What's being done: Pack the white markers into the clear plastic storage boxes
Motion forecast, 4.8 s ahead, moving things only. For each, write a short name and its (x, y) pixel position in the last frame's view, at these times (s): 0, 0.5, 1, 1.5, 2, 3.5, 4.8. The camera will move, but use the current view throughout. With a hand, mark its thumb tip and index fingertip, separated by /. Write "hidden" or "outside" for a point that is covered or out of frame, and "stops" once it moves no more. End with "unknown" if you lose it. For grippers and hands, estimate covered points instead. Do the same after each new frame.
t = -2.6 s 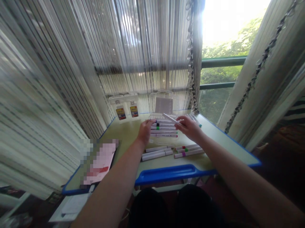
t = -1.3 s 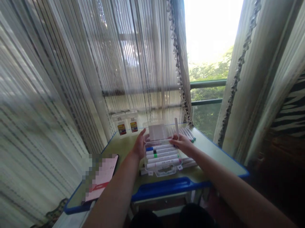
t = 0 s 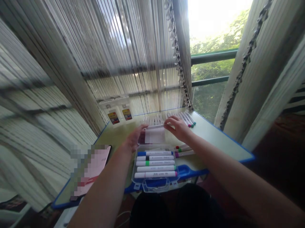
white marker with pale band: (156, 168) (158, 168) (160, 170) (161, 170) (160, 168) (162, 161) (160, 161)
white marker with pink tip: (156, 174) (158, 174) (160, 177) (161, 177) (161, 175) (163, 166) (162, 164)
left hand: (148, 125)/(153, 134) (147, 123)/(153, 132) (151, 123)/(155, 132) (149, 122)/(154, 131) (150, 122)/(152, 131) (146, 121)/(145, 121) (135, 118)/(143, 123)
right hand: (165, 126)/(164, 126) (167, 123)/(167, 124) (163, 124)/(163, 124) (166, 122)/(165, 119) (166, 121)/(167, 119) (167, 130)/(167, 128) (153, 149)/(147, 148)

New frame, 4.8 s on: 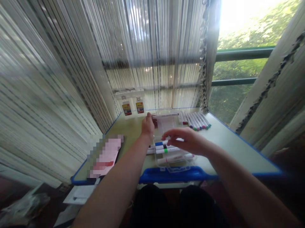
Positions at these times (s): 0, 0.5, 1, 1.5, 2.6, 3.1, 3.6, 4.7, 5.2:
clear plastic hinged storage box: (170, 141) (171, 142) (172, 144) (171, 143) (169, 141) (169, 141) (168, 140) (166, 135) (167, 134)
white marker with pale band: (171, 156) (159, 118) (159, 120) (161, 125) (162, 119) (162, 118) (164, 117) (163, 115) (164, 115)
white marker with pink tip: (173, 160) (174, 161) (175, 163) (175, 160) (174, 160) (175, 160) (174, 159) (172, 153) (170, 152)
right hand: (169, 143)/(163, 140) (156, 126)/(155, 127) (161, 127)/(156, 128) (167, 124)/(161, 125) (169, 121)/(165, 120) (168, 121)/(167, 121) (173, 117)/(171, 109) (173, 145)/(172, 145) (178, 155)/(174, 152)

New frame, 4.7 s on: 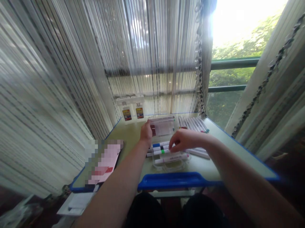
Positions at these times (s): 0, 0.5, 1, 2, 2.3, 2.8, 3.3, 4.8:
white marker with pink tip: (172, 158) (169, 157) (166, 124) (164, 124) (164, 122) (163, 123) (164, 123) (166, 160)
left hand: (150, 117)/(155, 122) (149, 119)/(155, 122) (151, 118)/(156, 122) (159, 126)/(159, 123) (156, 125)/(156, 122) (153, 122)/(155, 122) (148, 118)/(153, 122) (149, 118)/(155, 124)
right hand: (172, 150)/(170, 150) (177, 160)/(173, 157) (174, 128)/(173, 128) (170, 126)/(170, 124) (174, 121)/(174, 115) (174, 123)/(173, 123) (179, 121)/(177, 121) (174, 161)/(168, 157)

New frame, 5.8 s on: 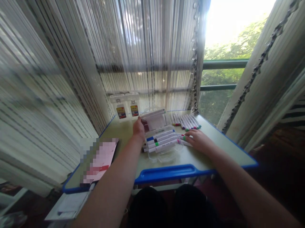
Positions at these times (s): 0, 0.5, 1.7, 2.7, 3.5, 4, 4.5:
clear plastic hinged storage box: (158, 133) (160, 136) (162, 139) stops
white marker with dark tip: (153, 113) (156, 116) (159, 117) stops
white marker with pale band: (153, 115) (157, 119) hidden (159, 122) stops
white marker with pink tip: (166, 146) (167, 150) (165, 153) stops
white marker with red band: (188, 136) (189, 128) (164, 122) (161, 125) stops
left hand: (140, 117)/(147, 119) (143, 116)/(148, 121) (147, 115)/(152, 122) (151, 120)/(154, 122) (154, 125)/(154, 122) stops
right hand: (185, 137)/(184, 137) (187, 131)/(186, 131) (172, 126)/(166, 123) (167, 126)/(165, 124) (172, 126)/(169, 125) (171, 122)/(173, 117) (171, 123)/(173, 116)

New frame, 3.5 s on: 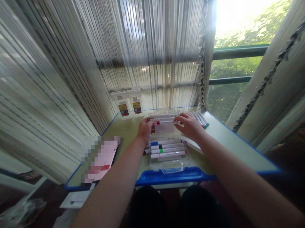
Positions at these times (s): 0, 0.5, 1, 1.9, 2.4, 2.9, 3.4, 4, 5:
white marker with pink tip: (168, 155) (168, 154) (168, 154) (169, 153) (169, 152) (168, 154) (168, 148) (167, 152) (168, 154)
white marker with red band: (163, 123) (164, 122) (164, 121) (163, 122) (164, 121) (163, 123) (168, 153) (168, 158) (169, 160)
left hand: (156, 123)/(156, 120) (156, 123)/(156, 120) (156, 122)/(156, 120) (156, 123)/(156, 120) (158, 122)/(157, 119) (154, 118)/(156, 119) (149, 113)/(155, 119) (150, 114)/(155, 119) (152, 115)/(156, 120)
right hand: (176, 124)/(173, 123) (175, 120)/(178, 114) (175, 121)/(178, 113) (197, 149)/(192, 146) (183, 128)/(180, 123) (177, 123)/(176, 122) (186, 150)/(185, 150) (188, 158)/(182, 154) (183, 163)/(176, 153)

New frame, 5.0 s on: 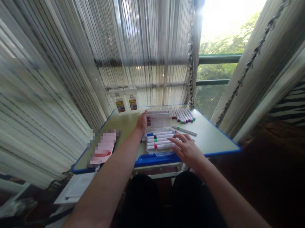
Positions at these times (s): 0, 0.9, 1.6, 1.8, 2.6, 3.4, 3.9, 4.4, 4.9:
white marker with purple band: hidden hidden (176, 134) (179, 131) (158, 115) (159, 118) stops
left hand: (147, 110)/(151, 115) (145, 111)/(148, 116) (145, 111)/(149, 116) (145, 111)/(149, 115) (147, 111)/(151, 116) (155, 118)/(154, 118) stops
right hand: (172, 147)/(167, 141) (169, 140)/(174, 140) (173, 135)/(172, 134) (179, 131)/(177, 130) (166, 118)/(160, 116) (165, 119)/(163, 120) (166, 121)/(162, 121) (168, 117)/(170, 111) (168, 118)/(170, 110)

